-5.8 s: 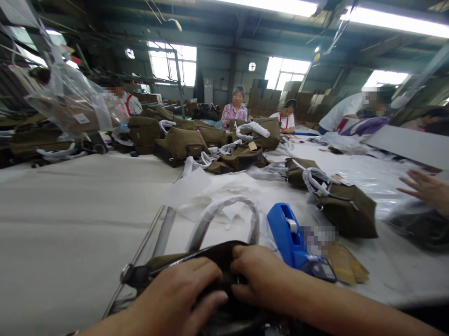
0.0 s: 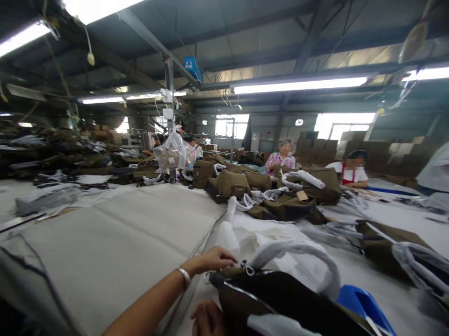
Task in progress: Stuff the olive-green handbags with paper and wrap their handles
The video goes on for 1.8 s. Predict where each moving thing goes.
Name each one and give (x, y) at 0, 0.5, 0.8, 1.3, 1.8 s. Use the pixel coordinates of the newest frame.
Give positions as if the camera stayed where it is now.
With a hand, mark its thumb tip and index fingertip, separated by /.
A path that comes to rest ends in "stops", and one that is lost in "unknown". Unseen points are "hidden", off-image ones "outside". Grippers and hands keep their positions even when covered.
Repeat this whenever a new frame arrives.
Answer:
large off-white stuffing paper sheet: (119, 247) (119, 247) (146, 242) stops
left hand: (236, 264)/(235, 265) (139, 304)/(148, 288) (151, 286)/(147, 291) (134, 323)/(139, 313) (137, 309)/(137, 309)

